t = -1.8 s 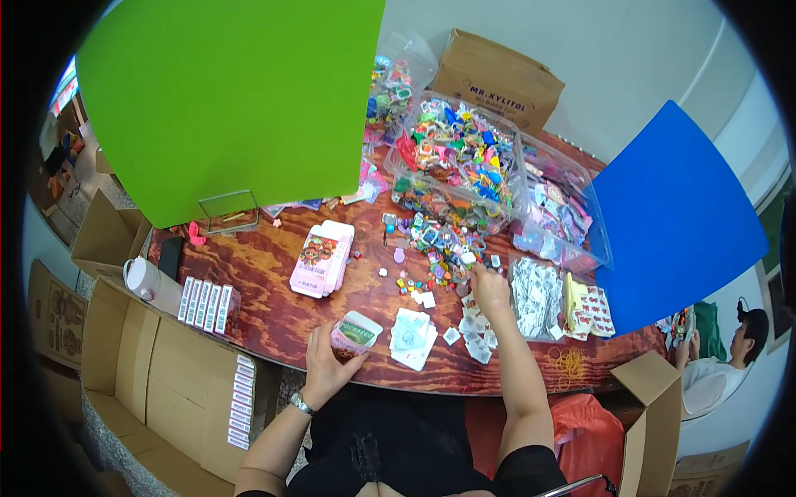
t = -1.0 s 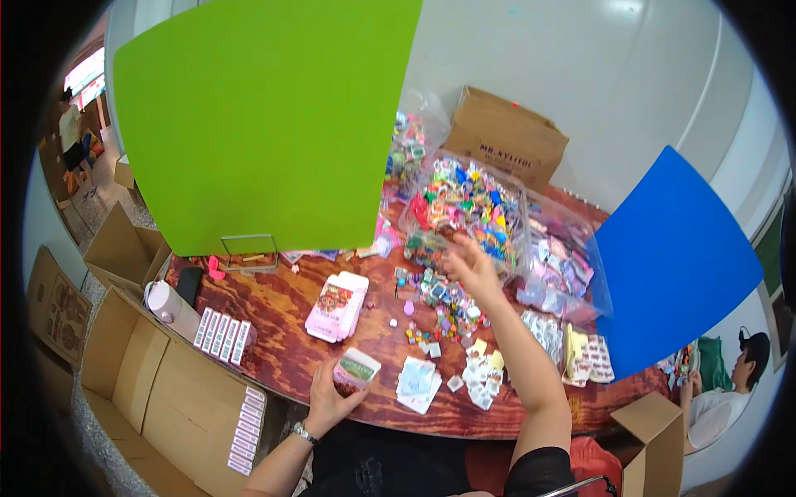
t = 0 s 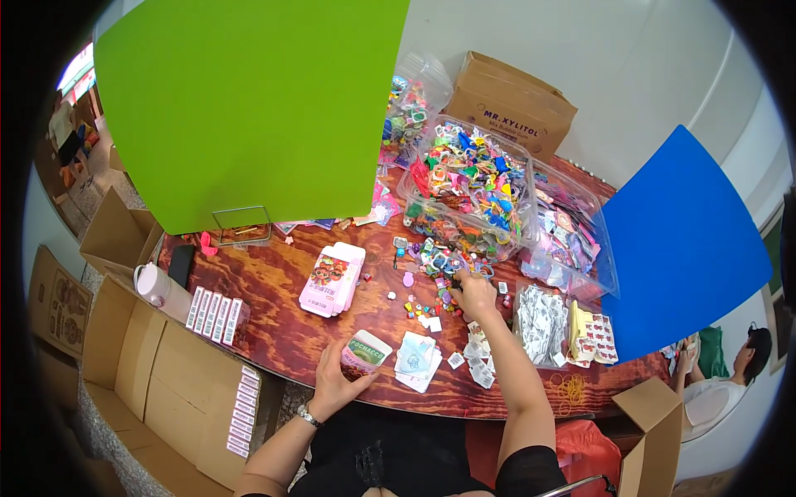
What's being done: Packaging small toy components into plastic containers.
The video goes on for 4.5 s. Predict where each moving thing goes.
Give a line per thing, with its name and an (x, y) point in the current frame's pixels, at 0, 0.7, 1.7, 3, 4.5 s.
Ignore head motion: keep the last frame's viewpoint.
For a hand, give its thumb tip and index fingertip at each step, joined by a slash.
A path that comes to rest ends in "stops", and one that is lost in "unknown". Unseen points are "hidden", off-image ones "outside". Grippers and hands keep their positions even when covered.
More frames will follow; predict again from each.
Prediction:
small pink printed carton: (363, 355) (356, 354) (346, 362) (353, 361) (360, 361)
right hand: (451, 292)/(459, 279) (438, 273)/(444, 267) (434, 315)/(424, 302) (448, 252)/(447, 246) (442, 250)/(441, 251)

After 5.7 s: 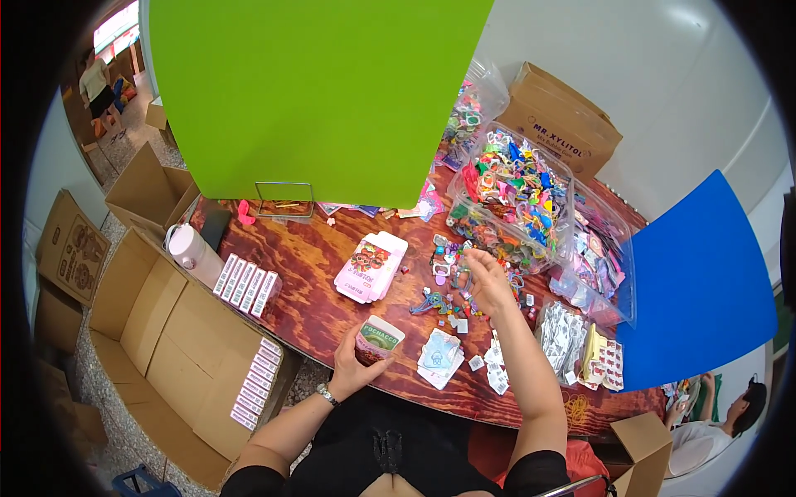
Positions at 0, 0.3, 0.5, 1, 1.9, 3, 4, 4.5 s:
small pink printed carton: (377, 340) (379, 343) (378, 344) (382, 332) (386, 331) (385, 337) (388, 338) (401, 337)
small white square stickers: (476, 363) (476, 363) (476, 363) (476, 363) hidden (472, 363) (501, 332) (469, 321)
left hand: (389, 359)/(365, 325) (391, 360)/(367, 326) (390, 360)/(365, 326) (391, 350)/(370, 316) (399, 350)/(371, 311) (394, 349)/(372, 316) (394, 352)/(373, 318) (406, 353)/(386, 319)
right hand: (466, 257)/(462, 248) (435, 262)/(437, 254) (429, 273)/(428, 262) (437, 268)/(427, 254) (402, 343)/(395, 319) (469, 364)/(481, 360) (497, 334)/(505, 325) (481, 316)/(482, 312)

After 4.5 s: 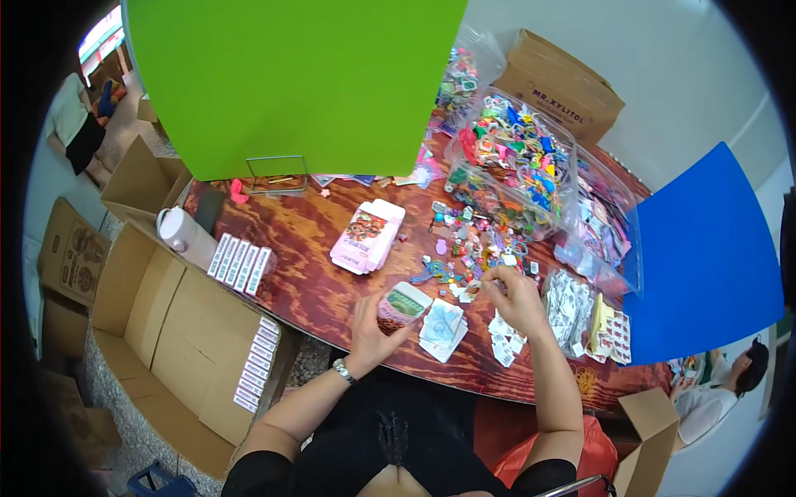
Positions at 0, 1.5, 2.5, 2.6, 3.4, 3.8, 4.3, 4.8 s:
small pink printed carton: (402, 308) (384, 313) (377, 321) (377, 322) (375, 310) (379, 304) (385, 309) (379, 315)
left hand: (407, 325)/(385, 290) (404, 324)/(381, 291) (400, 325)/(376, 304) (400, 324)/(376, 302) (401, 322)/(372, 289) (402, 325)/(368, 282) (405, 330)/(384, 298) (405, 330)/(371, 282)
right hand: (484, 284)/(486, 280) (405, 318)/(404, 307) (402, 321)/(399, 310) (403, 319)/(400, 306) (401, 317)/(395, 302) (407, 317)/(406, 297) (410, 307)/(407, 293) (401, 311)/(398, 299)

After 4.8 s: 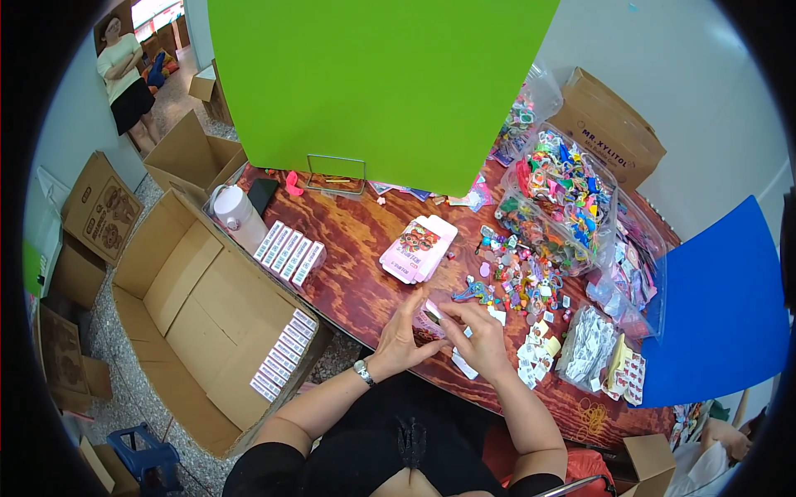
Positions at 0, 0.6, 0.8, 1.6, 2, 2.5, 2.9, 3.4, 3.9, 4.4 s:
small pink printed carton: (429, 322) (428, 319) (426, 318) (319, 259) (321, 259) (318, 269) stops
small pink printed carton: (417, 248) (417, 248) (417, 248) (411, 249) (400, 259) (409, 257) (393, 283) (405, 291) (407, 297) (415, 300)
left hand: (442, 343)/(418, 292) (441, 339)/(407, 280) (440, 338)/(407, 279) (330, 278)/(339, 247) (344, 277)/(333, 238) (358, 266)/(347, 238) (415, 300)/(385, 268) (417, 314)/(383, 268) (417, 314)/(391, 275) (419, 315)/(400, 272)
right hand: (444, 323)/(443, 312) (445, 325)/(444, 312) (440, 328)/(443, 309) (410, 287)/(423, 249) (407, 290)/(404, 264) (417, 293)/(411, 276) (409, 337)/(397, 323) (423, 304)/(428, 284) (430, 307)/(423, 291) (416, 316)/(423, 292)

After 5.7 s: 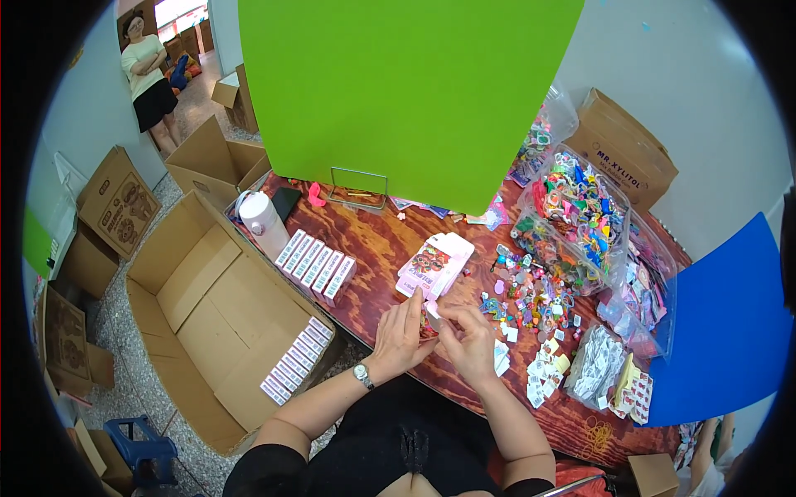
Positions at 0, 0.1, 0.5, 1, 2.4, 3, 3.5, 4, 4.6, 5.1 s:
small pink printed carton: (428, 321) (428, 321) (426, 322) (427, 331) (438, 335) (439, 339) (438, 331) (437, 319) (438, 325) (445, 332)
pale blue printed card: hidden hidden (497, 355) (497, 355) (506, 332) (450, 336) (441, 333) hidden hidden hidden
left hand: (434, 339)/(417, 288) (432, 337)/(417, 288) (428, 336)/(413, 288) (447, 363)/(431, 298) (446, 357)/(431, 319) (441, 354)/(430, 320) (440, 351)/(426, 316) (443, 342)/(423, 307) (448, 350)/(432, 309) (446, 354)/(437, 311)
right hand: (441, 322)/(441, 310) (440, 323)/(439, 310) (441, 328)/(445, 308) (456, 328)/(453, 316) (522, 327)/(524, 323) (463, 345)/(464, 336) (492, 309)/(496, 301) (495, 294)/(496, 289) (458, 335)/(451, 316) (536, 353)/(544, 341)

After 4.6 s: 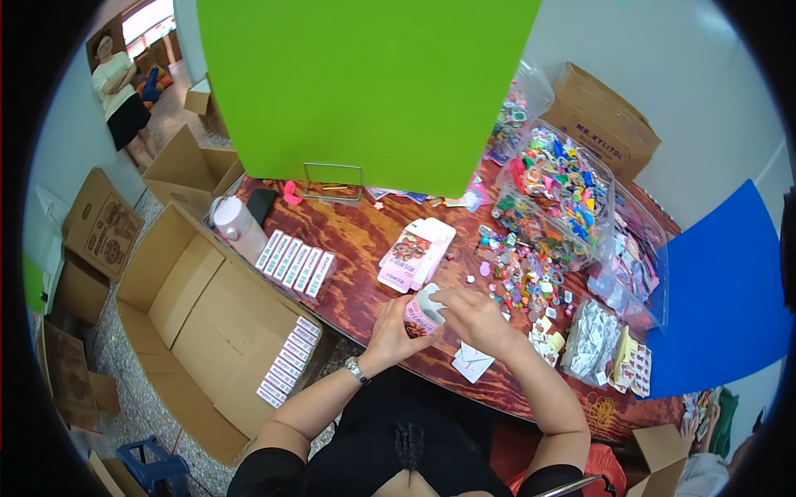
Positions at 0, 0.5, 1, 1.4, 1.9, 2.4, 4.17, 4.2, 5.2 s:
small pink printed carton: (423, 313) (430, 319) (430, 324) (437, 329) (460, 333) (450, 322) (433, 327) (433, 326) (320, 270)
small white square stickers: hidden (541, 322) (536, 318) (524, 363) (524, 339) hidden hidden hidden hidden
left hand: (435, 337)/(415, 296) (434, 342)/(420, 298) (436, 348)/(423, 303) (443, 353)/(428, 309) (456, 353)/(449, 313) (455, 347)/(438, 297) (436, 349)/(410, 294) (435, 349)/(410, 293) (335, 277)/(332, 250)
right hand: (443, 321)/(433, 303) (526, 331)/(534, 318) (531, 328)/(540, 328) (520, 365)/(532, 361) (518, 346)/(524, 343) (466, 337)/(470, 319) (448, 335)/(450, 313) (448, 335)/(450, 313) (403, 289)/(397, 263)

